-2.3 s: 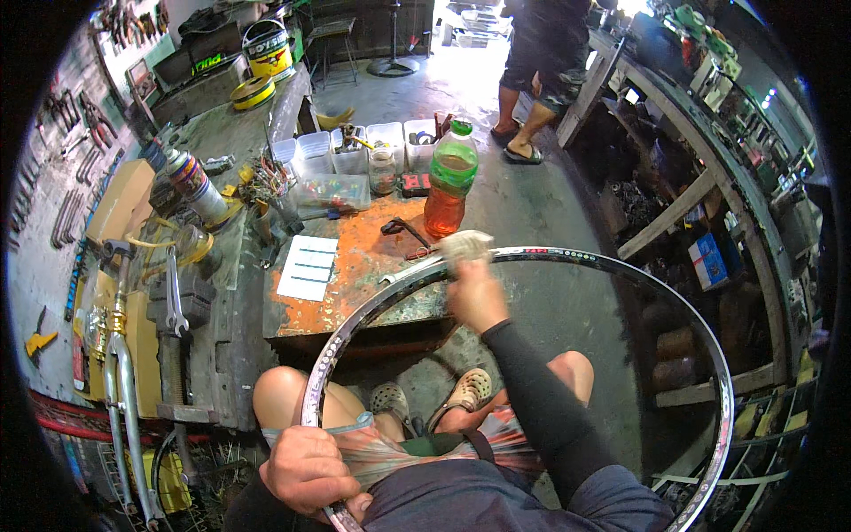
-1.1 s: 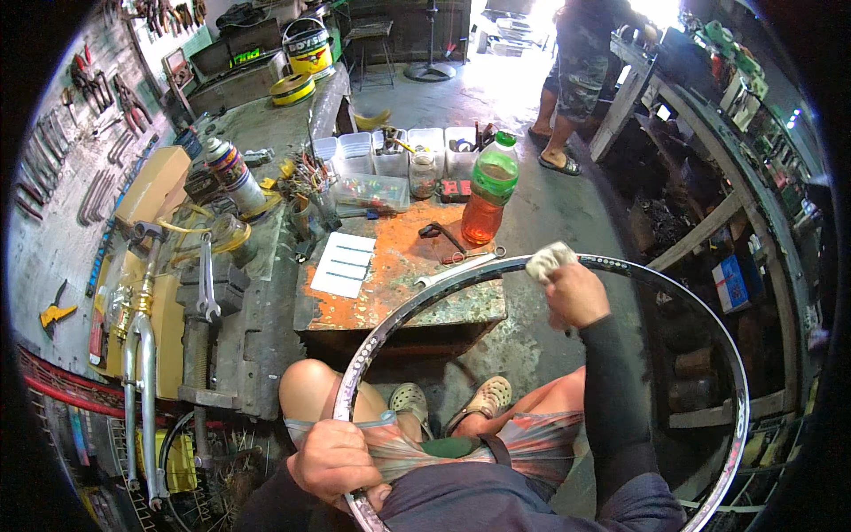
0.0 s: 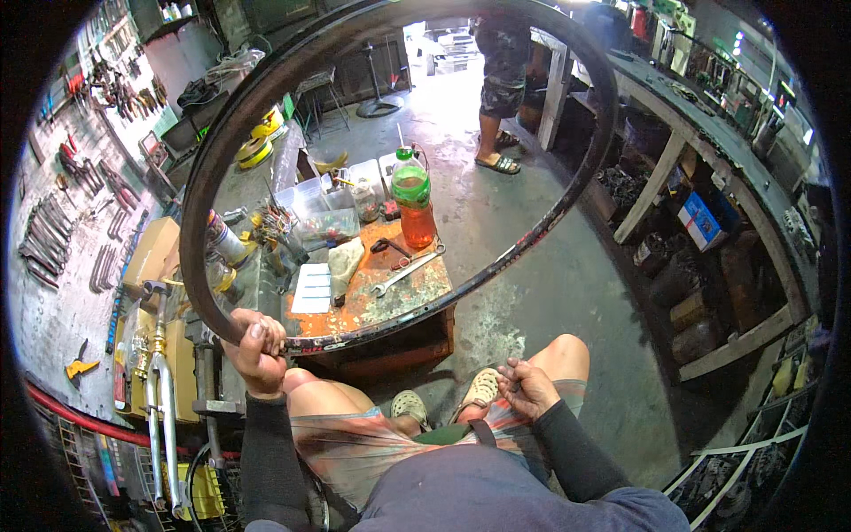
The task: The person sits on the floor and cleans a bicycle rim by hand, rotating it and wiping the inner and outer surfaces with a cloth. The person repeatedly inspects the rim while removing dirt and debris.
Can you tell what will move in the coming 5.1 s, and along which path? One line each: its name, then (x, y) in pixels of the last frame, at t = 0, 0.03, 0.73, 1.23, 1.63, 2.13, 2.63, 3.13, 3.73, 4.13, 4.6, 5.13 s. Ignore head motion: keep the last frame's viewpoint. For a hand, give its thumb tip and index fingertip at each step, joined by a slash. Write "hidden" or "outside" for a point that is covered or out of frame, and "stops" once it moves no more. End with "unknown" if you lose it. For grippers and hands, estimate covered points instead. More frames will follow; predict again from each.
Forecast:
black bicycle rim: (412, 317) (412, 317) (393, 308) (401, 303) (426, 282) (402, 297) (392, 306) (393, 306) (391, 310) (396, 304) (398, 303) (394, 310)
left hand: (254, 324)/(258, 324) (254, 323)/(257, 323) (247, 312)/(252, 312) (274, 308)/(280, 314) (292, 320)/(299, 324) (296, 325)/(301, 326) (292, 331)/(299, 329) (292, 334)/(299, 336) (299, 343)/(304, 342) stops
right hand: (509, 370)/(504, 360) (507, 369)/(503, 359) (476, 348)/(469, 342) (444, 299)/(444, 292) (461, 303)/(462, 301) (428, 294)/(425, 289) (413, 318)/(406, 307) (413, 322)/(403, 308) (415, 327)/(405, 311) (415, 323)/(410, 309) (419, 322)/(412, 303) (412, 323)/(402, 308)

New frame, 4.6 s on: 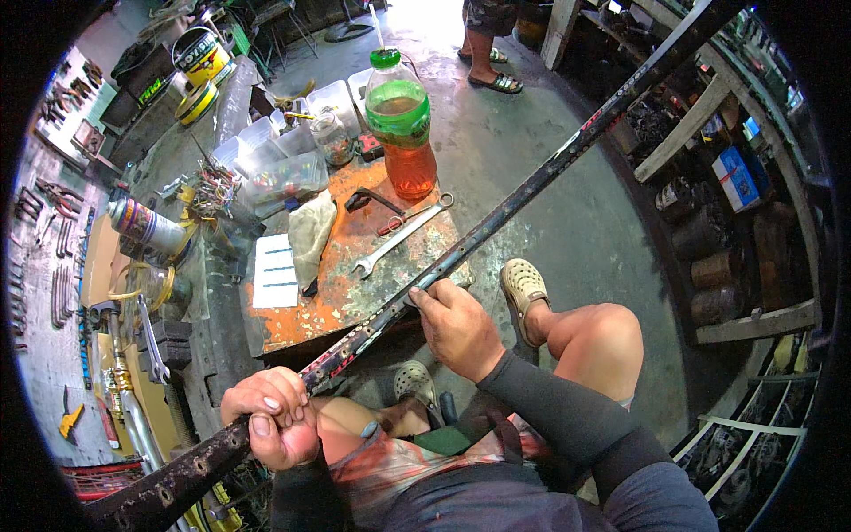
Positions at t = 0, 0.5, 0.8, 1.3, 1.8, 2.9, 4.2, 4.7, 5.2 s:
black bicycle rim: (396, 306) (391, 317) (411, 294) (412, 297) stops
left hand: (256, 419)/(270, 408) (262, 427)/(272, 415) (263, 431)/(273, 417) (267, 433)/(277, 418) (255, 419)/(267, 407) (258, 426)/(269, 414) (254, 419)/(266, 409) unknown
right hand: (427, 313)/(414, 288) (417, 317)/(401, 297) (410, 329)/(396, 309) (408, 333)/(391, 313) (420, 328)/(403, 311) (399, 338)/(387, 318) (418, 335)/(402, 316) (419, 327)/(398, 310) (408, 336)/(391, 318)

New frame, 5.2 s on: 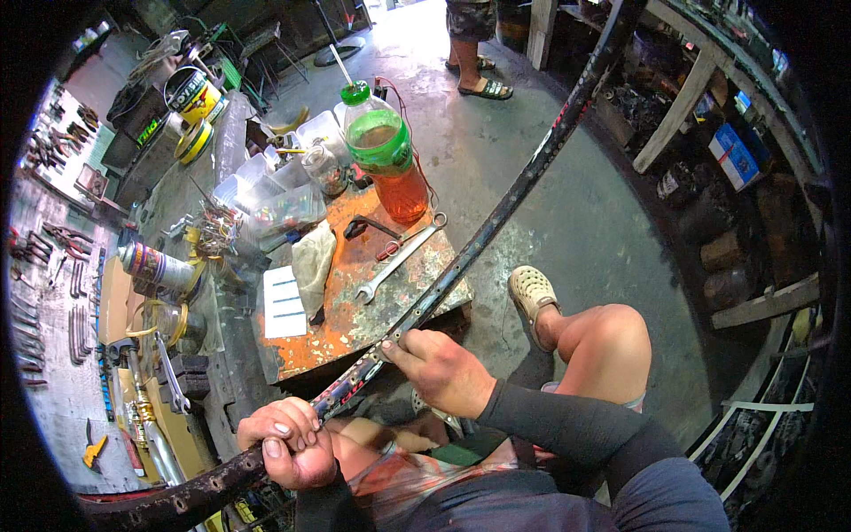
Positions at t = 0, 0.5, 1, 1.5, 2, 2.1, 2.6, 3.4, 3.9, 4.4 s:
right hand: (413, 354)/(396, 338) (440, 327)/(425, 308) (444, 325)/(429, 307) (439, 323)/(429, 305) (438, 319)/(428, 304) (437, 321)/(428, 305) (423, 335)/(410, 319) (421, 343)/(407, 326) (457, 286)/(450, 276) (455, 275)/(463, 282)

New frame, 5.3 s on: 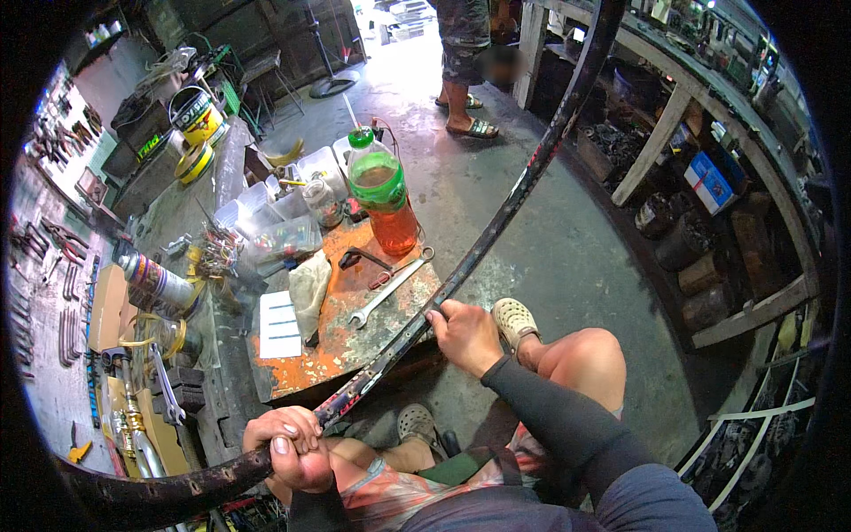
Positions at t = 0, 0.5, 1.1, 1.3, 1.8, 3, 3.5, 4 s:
black bicycle rim: (406, 338) (403, 338) (404, 340) (406, 339) (408, 337) (406, 336) (411, 349) (403, 361)
left hand: (278, 437)/(286, 433) (277, 439)/(286, 434) (269, 432)/(280, 426) (269, 434)/(281, 429) (280, 440)/(287, 435) (275, 426)/(284, 424) (251, 411)/(264, 412) (242, 394)/(255, 397)
right hand: (431, 309)/(447, 319) (432, 307)/(448, 317) (439, 300)/(452, 309) (435, 306)/(449, 313) (433, 307)/(448, 314) (427, 304)/(443, 312) (438, 317)/(449, 325) (429, 337)/(440, 350)

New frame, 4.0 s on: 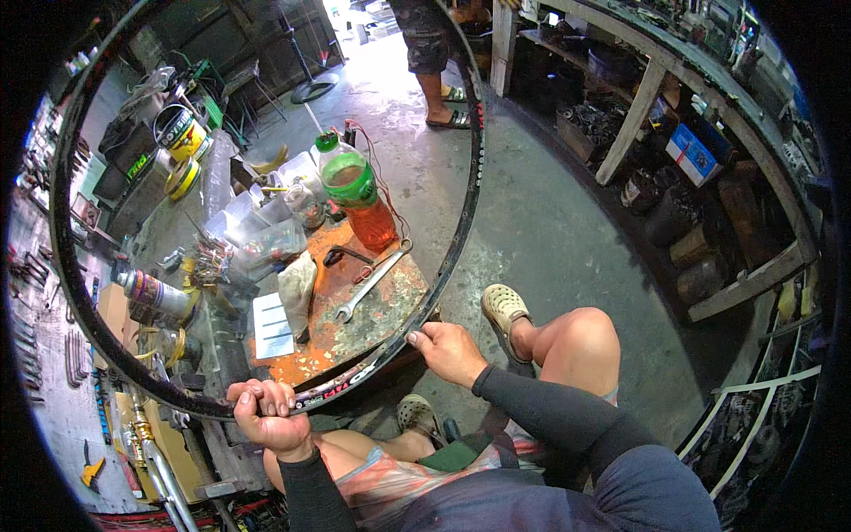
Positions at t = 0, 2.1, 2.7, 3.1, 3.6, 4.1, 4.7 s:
right hand: (416, 326)/(428, 338) (401, 334)/(418, 353) (415, 314)/(425, 334) (402, 333)/(416, 350) (423, 301)/(436, 322) (439, 279)/(452, 297) (433, 283)/(448, 299)

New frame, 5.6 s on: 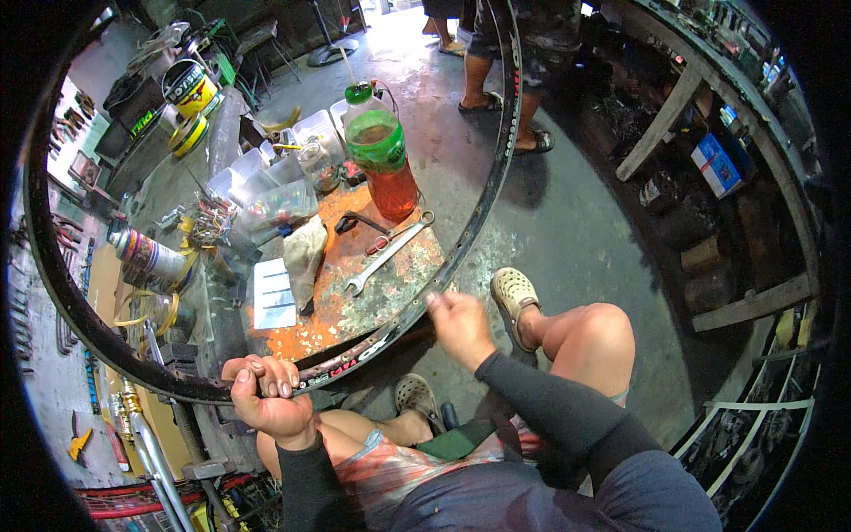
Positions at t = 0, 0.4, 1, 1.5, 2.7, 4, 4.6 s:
right hand: (424, 298)/(436, 318) (412, 312)/(427, 329) (416, 307)/(432, 325) (414, 315)/(431, 333) (421, 300)/(436, 318) (412, 302)/(428, 320) (418, 293)/(431, 313)

